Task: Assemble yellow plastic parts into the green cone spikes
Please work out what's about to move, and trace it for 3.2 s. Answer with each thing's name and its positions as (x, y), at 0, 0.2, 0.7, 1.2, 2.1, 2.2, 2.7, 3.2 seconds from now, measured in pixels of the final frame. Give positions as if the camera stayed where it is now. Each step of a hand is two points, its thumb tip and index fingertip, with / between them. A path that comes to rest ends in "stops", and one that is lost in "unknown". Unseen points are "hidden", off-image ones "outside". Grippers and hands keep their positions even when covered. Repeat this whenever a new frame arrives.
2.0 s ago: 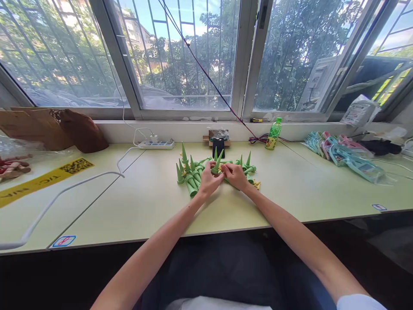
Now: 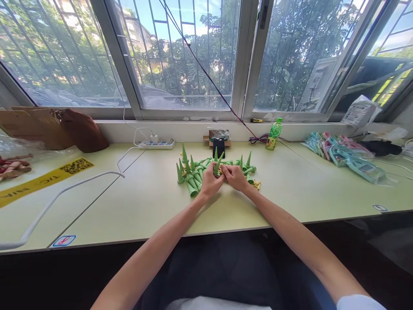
right hand: (221, 165)/(226, 177) (221, 165)/(225, 176) (221, 166)/(225, 176) (219, 166)/(222, 172) (220, 169)/(219, 165) (220, 170)/(219, 167) (220, 169)/(219, 173) (221, 167)/(221, 172)

